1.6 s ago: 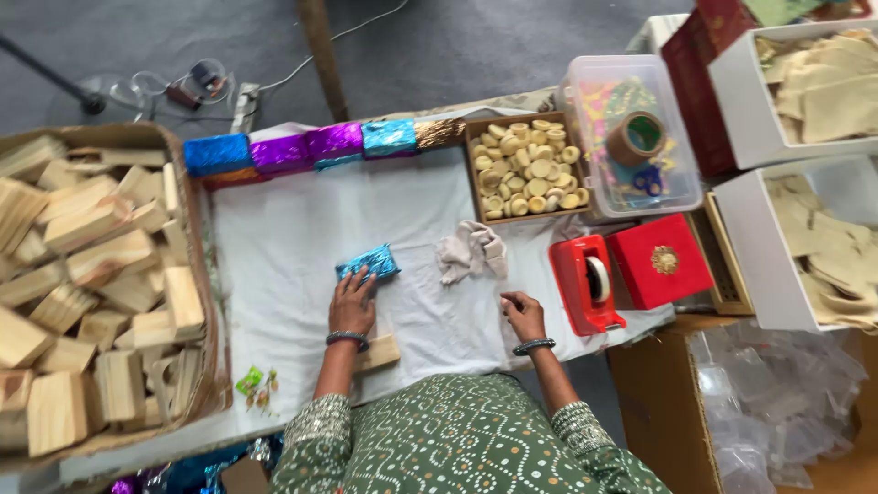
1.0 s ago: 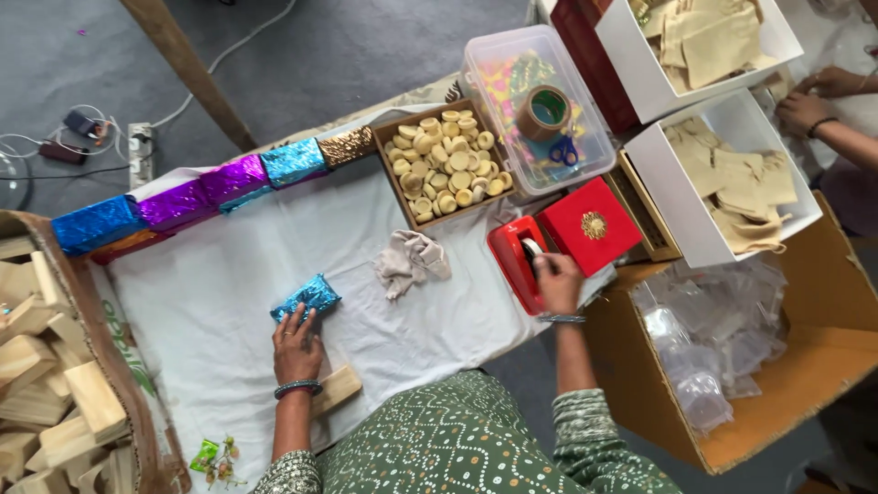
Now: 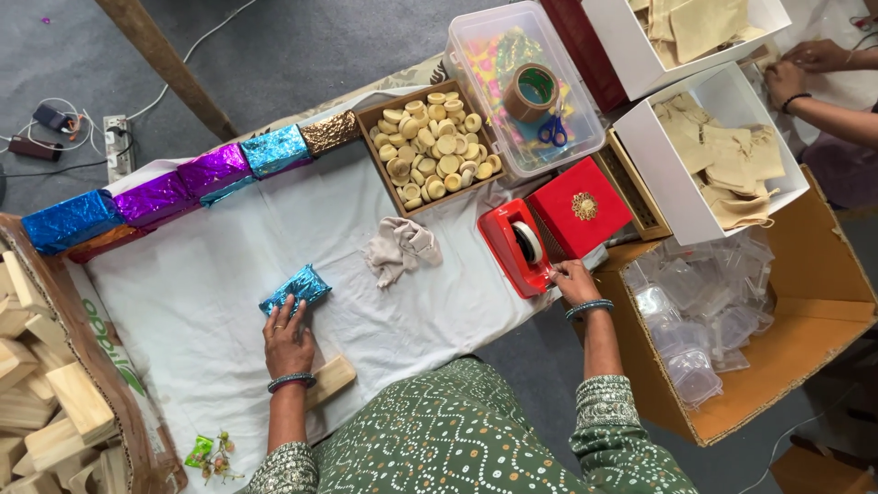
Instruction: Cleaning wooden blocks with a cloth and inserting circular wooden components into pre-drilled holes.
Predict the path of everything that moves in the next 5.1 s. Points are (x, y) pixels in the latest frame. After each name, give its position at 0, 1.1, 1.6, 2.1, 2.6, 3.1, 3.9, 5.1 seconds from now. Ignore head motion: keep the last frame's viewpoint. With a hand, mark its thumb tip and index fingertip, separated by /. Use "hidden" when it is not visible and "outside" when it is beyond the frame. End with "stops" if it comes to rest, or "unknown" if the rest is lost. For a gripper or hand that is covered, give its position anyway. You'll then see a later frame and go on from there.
light blue foil-wrapped block: (295, 291) (294, 287) (299, 292) (306, 294) (307, 293) (307, 289) (321, 268) (194, 182)
left hand: (305, 330)/(304, 300) (302, 325)/(304, 296) (304, 328)/(304, 299) (309, 330)/(312, 301) (311, 328)/(313, 301) (313, 331)/(308, 298) (298, 290)/(307, 293) (269, 324)/(280, 318)
right hand: (549, 273)/(553, 271) (557, 292)/(555, 291) (476, 286)/(476, 283) (310, 287)/(304, 284) (304, 289)/(304, 286) (332, 261)/(350, 246) (357, 275)/(351, 263) (207, 194)/(166, 161)

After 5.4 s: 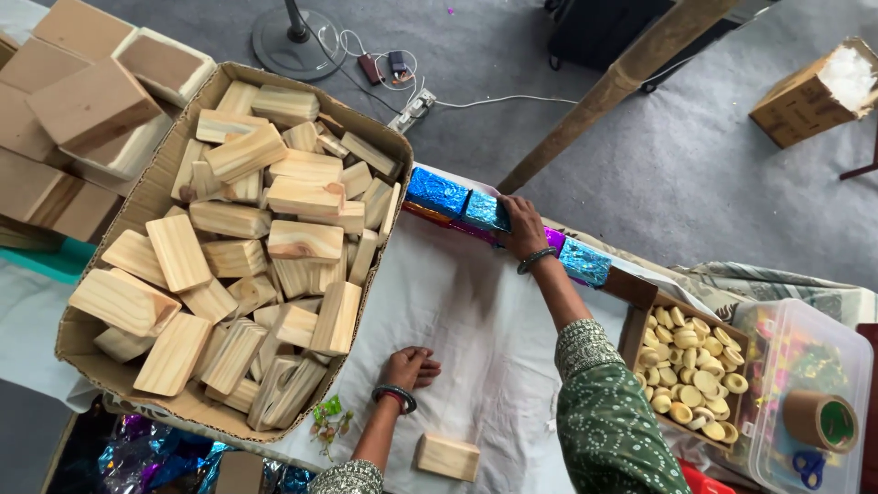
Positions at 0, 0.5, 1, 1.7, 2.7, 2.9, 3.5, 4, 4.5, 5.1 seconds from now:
pale cleaning cloth: (602, 431) (606, 431) (609, 432) (589, 419) (550, 424) (577, 379) (574, 370) (621, 401) (567, 433) (553, 419)
two-hole wooden block with swivel lid: (305, 240) (305, 240) (305, 240) (300, 246) (510, 337) (512, 361) (511, 352) (505, 351) (504, 338) (507, 329)
left hand: (424, 347)/(431, 352) (424, 348)/(432, 354) (420, 345)/(427, 349) (299, 276)/(270, 237) (483, 341)/(504, 339) (499, 353)/(516, 361) (487, 339)/(504, 336) (492, 322)/(508, 331) (500, 342)/(511, 337) (494, 327)/(515, 340)
right hand: (494, 232)/(498, 195) (493, 235)/(497, 197) (552, 384)/(571, 362) (598, 420)/(605, 405) (530, 402)/(543, 384) (541, 354)/(554, 332) (569, 334)/(551, 326) (583, 379)/(593, 364) (520, 400)/(532, 385) (534, 407)/(530, 398)

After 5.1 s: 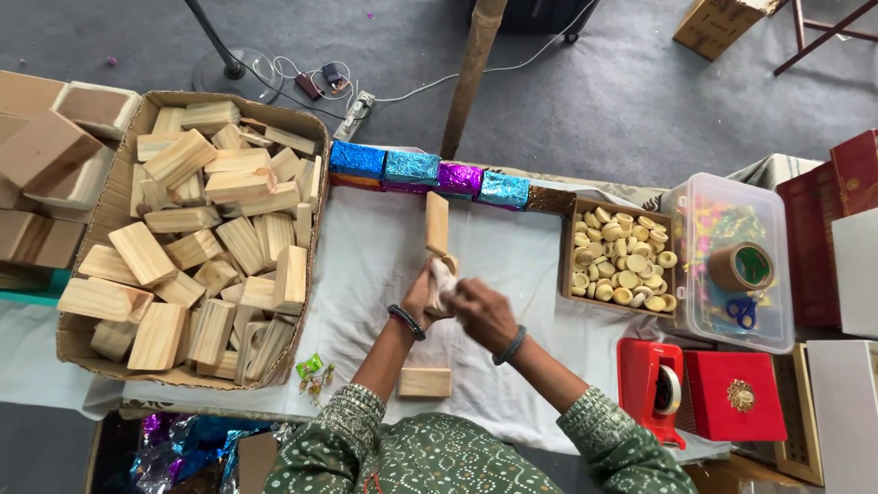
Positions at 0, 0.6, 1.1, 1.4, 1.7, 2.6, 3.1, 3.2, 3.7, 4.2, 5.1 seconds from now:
pale cleaning cloth: (443, 283) (458, 320) (453, 271) (468, 273) (454, 310) (465, 271) (437, 304) (444, 314) (443, 289) (452, 309) (438, 325)
two-hole wooden block with swivel lid: (439, 255) (448, 254) (434, 281) (446, 269) (449, 264) (426, 274) (417, 272) (417, 272) (431, 265) (441, 275) (434, 266)
left hand: (428, 257)/(450, 264) (434, 264)/(435, 236) (425, 271)/(448, 278) (434, 270)/(445, 272) (435, 275)/(442, 252) (413, 263)/(438, 265) (407, 268)/(427, 267) (396, 270)/(423, 266) (418, 270)/(446, 268) (424, 285)/(441, 282) (418, 266)/(443, 264)
right hand: (459, 300)/(451, 293) (448, 294)/(441, 290) (458, 300)/(446, 283) (449, 295)/(449, 284) (452, 292)/(443, 281) (474, 271)/(475, 254) (436, 316)/(439, 303) (445, 313)/(445, 300) (440, 300)/(443, 275) (447, 299)/(441, 289) (439, 315)/(434, 295)

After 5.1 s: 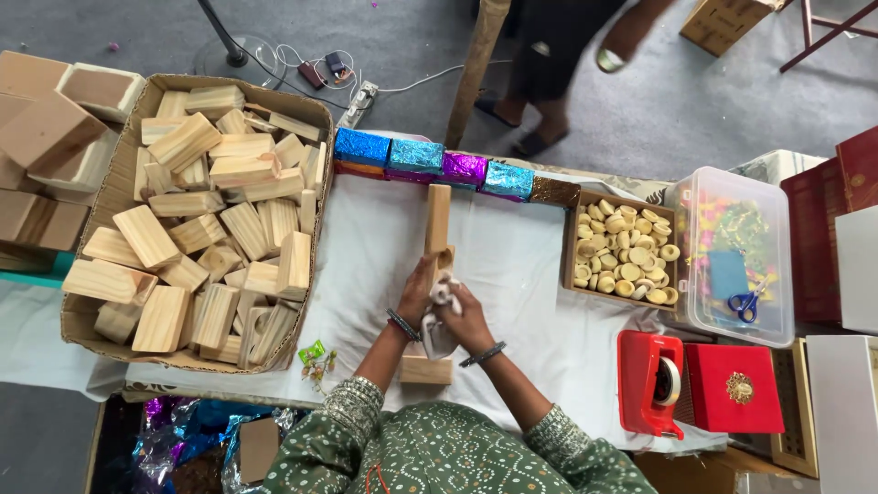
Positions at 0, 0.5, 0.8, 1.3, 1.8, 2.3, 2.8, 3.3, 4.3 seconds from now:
pale cleaning cloth: (440, 316) (442, 330) (460, 276) (457, 305) (445, 238) (481, 253) (501, 254) (429, 314) (438, 310)
two-hole wooden block with swivel lid: (438, 257) (436, 258) (436, 278) (429, 284) (440, 313) (443, 311) (444, 303) (418, 276) (435, 269)
left hand: (421, 257)/(446, 255) (422, 256)/(438, 254) (426, 265)/(448, 263) (419, 274)/(442, 278) (437, 294)/(457, 305) (436, 297)/(447, 302) (434, 295)/(437, 296) (404, 278)/(429, 277) (417, 270)/(440, 277)
right hand: (441, 306)/(437, 285) (446, 311)/(440, 295) (463, 282)/(465, 264) (462, 307)/(459, 285) (444, 249)/(442, 234) (487, 236)/(490, 230) (504, 246)/(511, 242) (434, 330)/(427, 308) (434, 311)/(434, 300)

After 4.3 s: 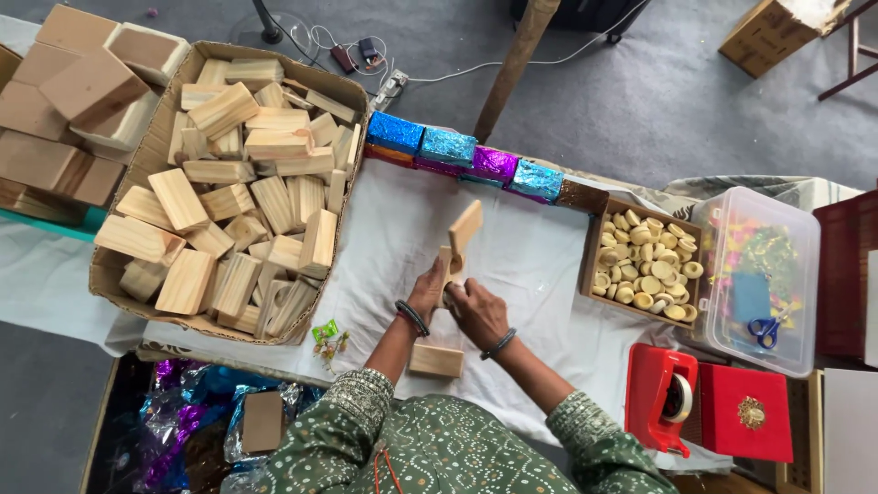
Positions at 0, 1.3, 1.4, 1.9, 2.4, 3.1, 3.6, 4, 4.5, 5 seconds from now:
pale cleaning cloth: (454, 299) (497, 274) (488, 266) (491, 270) (488, 290) (474, 275) (457, 289) (476, 263) (474, 281) (474, 286)
two-hole wooden block with swivel lid: (454, 258) (450, 277) (447, 280) (448, 270) (465, 262) (455, 260) (453, 259) (443, 274) (456, 283) (434, 265)
left hand: (437, 258)/(457, 267) (433, 265)/(452, 267) (439, 265)/(456, 267) (436, 259)/(450, 249) (445, 279)/(448, 257) (451, 265)/(445, 251) (445, 262)/(440, 247) (436, 262)/(446, 266) (452, 268)/(462, 267) (423, 251)/(429, 253)
right hand: (450, 300)/(451, 289) (506, 271)/(506, 263) (478, 281)/(483, 266) (508, 275)/(507, 264) (495, 276)/(500, 266) (460, 298)/(461, 275) (456, 290)/(454, 274) (466, 282)/(466, 263) (478, 263)/(466, 260) (451, 308)/(465, 281)

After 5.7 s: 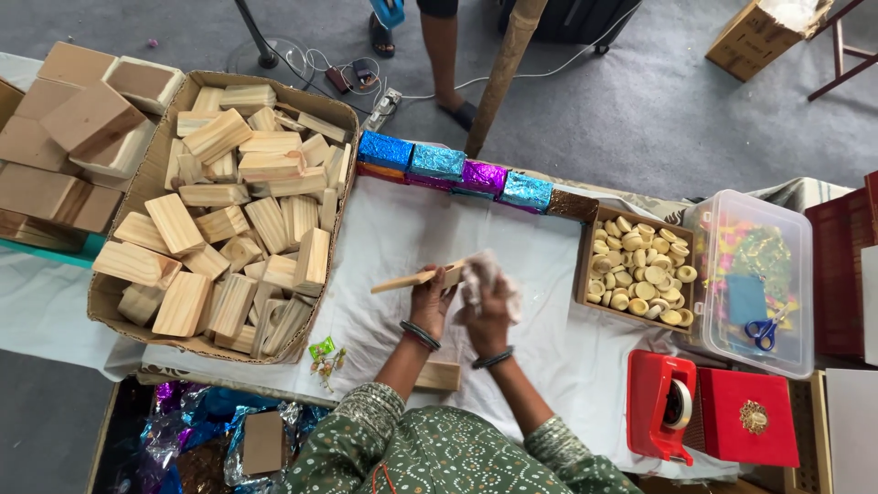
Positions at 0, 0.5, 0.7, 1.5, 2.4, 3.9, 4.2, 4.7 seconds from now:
pale cleaning cloth: (486, 285) (498, 309) (505, 305) (446, 305) (442, 324) (482, 304) (520, 278) (503, 300)
two-hole wooden block with swivel lid: (434, 277) (430, 265) (427, 267) (438, 284) (433, 276) (439, 287) (471, 292) (451, 276)
left hand: (440, 271)/(435, 268) (416, 267)/(413, 256) (416, 269)/(406, 248) (444, 290)/(439, 255) (427, 264)/(437, 269) (409, 257)/(429, 256) (444, 276)/(459, 276) (415, 272)/(430, 264)
right hand: (466, 288)/(475, 265) (504, 312)/(504, 291) (503, 319)/(520, 294) (443, 321)/(448, 308) (445, 342)/(442, 322) (468, 312)/(478, 296) (521, 282)/(519, 278) (495, 317)/(507, 295)

